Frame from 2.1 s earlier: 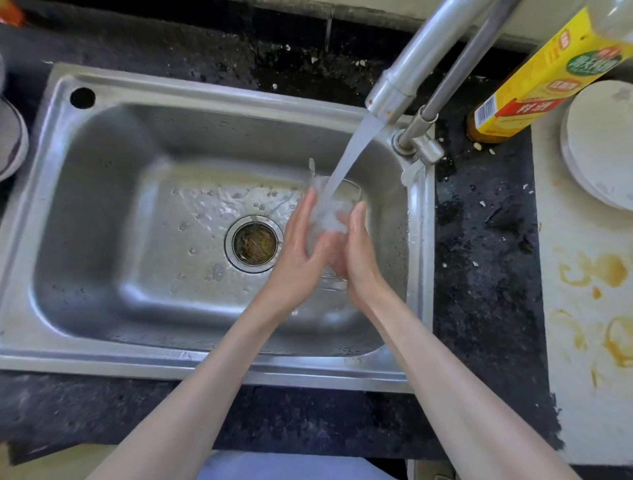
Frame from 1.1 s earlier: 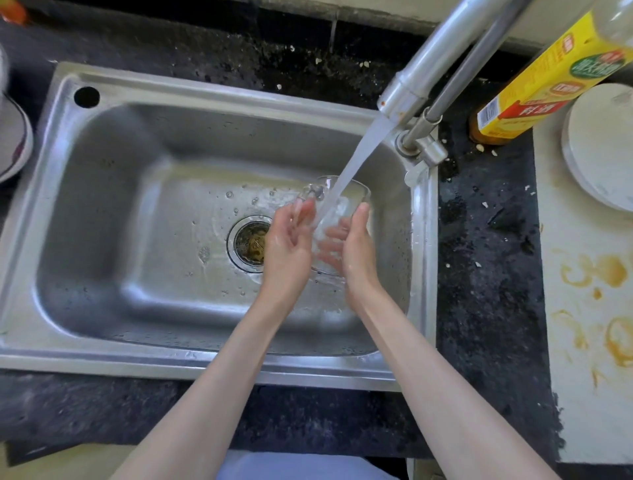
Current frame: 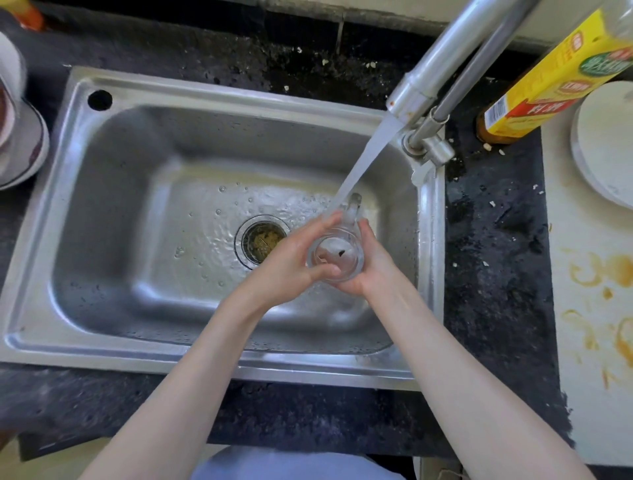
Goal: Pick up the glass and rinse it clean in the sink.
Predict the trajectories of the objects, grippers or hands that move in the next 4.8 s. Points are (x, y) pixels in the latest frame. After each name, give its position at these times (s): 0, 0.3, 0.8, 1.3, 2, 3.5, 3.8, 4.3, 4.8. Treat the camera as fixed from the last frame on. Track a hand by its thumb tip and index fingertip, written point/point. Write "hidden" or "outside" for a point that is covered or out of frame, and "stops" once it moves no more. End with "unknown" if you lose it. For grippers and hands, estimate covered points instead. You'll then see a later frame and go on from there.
clear glass mug with handle: (336, 249) (325, 245) (326, 222) (331, 207) (336, 218) (330, 232) (323, 241) (309, 217) (333, 213)
left hand: (338, 273)/(346, 213) (323, 235)/(327, 203) (313, 233)/(313, 186) (322, 210)/(323, 174) (335, 232)/(330, 189) (330, 212)/(310, 178) (336, 236)/(304, 185) (330, 239)/(295, 191) (344, 241)/(314, 182)
right hand: (358, 212)/(312, 236) (346, 202)/(302, 232) (338, 178)/(305, 209) (354, 163)/(311, 193) (348, 178)/(312, 212) (364, 202)/(331, 204) (350, 197)/(316, 217) (343, 203)/(340, 224) (362, 224)/(365, 243)

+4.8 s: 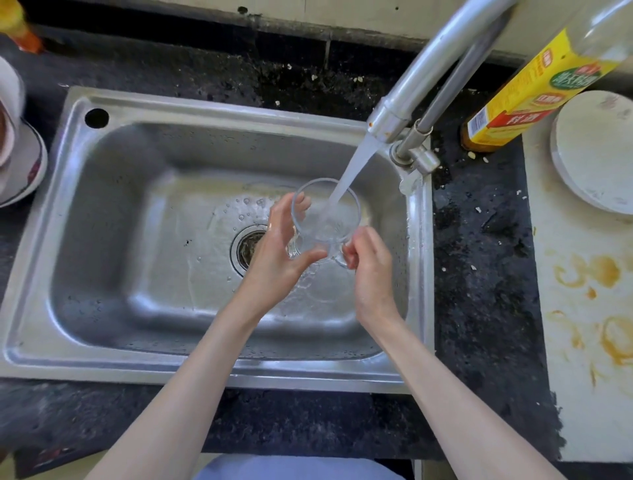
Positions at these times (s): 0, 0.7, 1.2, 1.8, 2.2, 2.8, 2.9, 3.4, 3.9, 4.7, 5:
clear glass mug with handle: (323, 223) (322, 228) (318, 229) (333, 226) (343, 234) (344, 228) (350, 224) (357, 230) (359, 227) (353, 217) (357, 218)
left hand: (335, 249)/(304, 193) (326, 256)/(329, 241) (323, 253)/(337, 237) (328, 215)/(355, 218) (359, 261)/(381, 240) (357, 244)/(373, 236) (353, 229)/(356, 222) (363, 237)/(370, 228) (384, 220)/(397, 232) (352, 188)/(351, 216) (352, 194)/(360, 210)
right hand: (353, 233)/(355, 251) (353, 206)/(364, 231) (376, 194)/(362, 195) (363, 202)/(339, 206) (361, 203)/(352, 222) (367, 189)/(359, 206) (372, 184)/(360, 201) (384, 194)/(366, 217) (377, 189)/(360, 209) (380, 199)/(353, 215) (381, 188)/(375, 196)

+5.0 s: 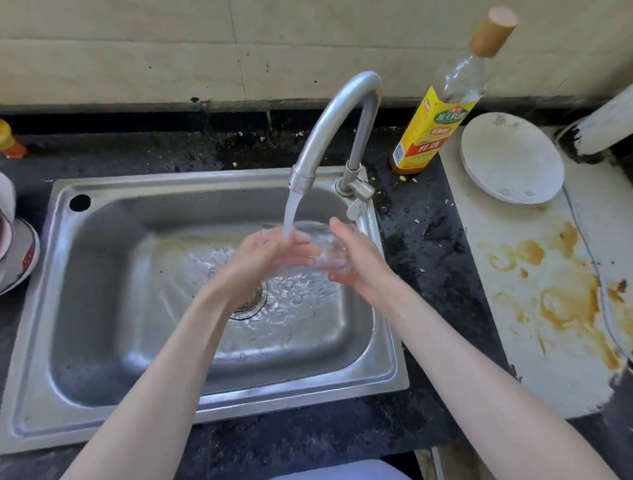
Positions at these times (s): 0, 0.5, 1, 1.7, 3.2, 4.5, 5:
clear glass mug with handle: (312, 247) (316, 254) (326, 255) (303, 254) (304, 237) (303, 223) (305, 236)
left hand: (300, 230)/(310, 241) (282, 221)/(305, 248) (301, 247)/(308, 262) (308, 255)/(314, 254) (306, 249)/(290, 250) (286, 216)/(275, 226) (282, 249)/(287, 257)
right hand: (326, 220)/(327, 227) (342, 224)/(337, 231) (350, 231)/(345, 242) (326, 222)/(317, 236) (346, 239)/(339, 239) (350, 217)/(340, 231) (334, 224)/(327, 230)

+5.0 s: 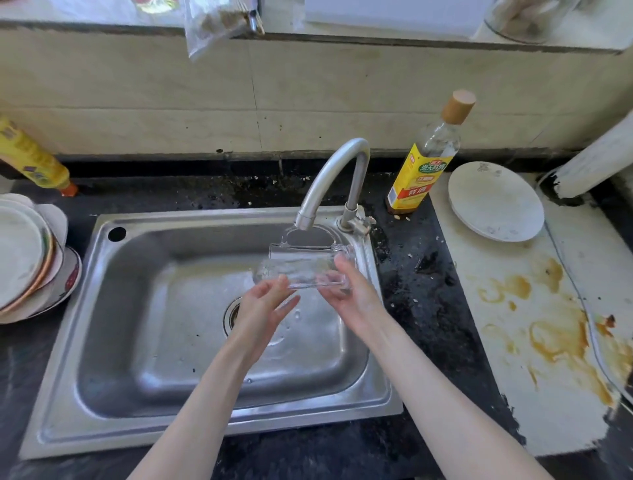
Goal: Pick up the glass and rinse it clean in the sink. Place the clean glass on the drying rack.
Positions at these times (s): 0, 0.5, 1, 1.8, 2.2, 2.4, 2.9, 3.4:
clear glass mug with handle: (307, 265) (312, 297) (332, 298) outside hidden hidden hidden hidden
left hand: (286, 276)/(290, 283) (281, 281)/(287, 272) (294, 285)/(305, 290) outside unknown
right hand: (331, 256)/(326, 261) (304, 298)/(322, 257) (314, 298)/(337, 265) outside unknown

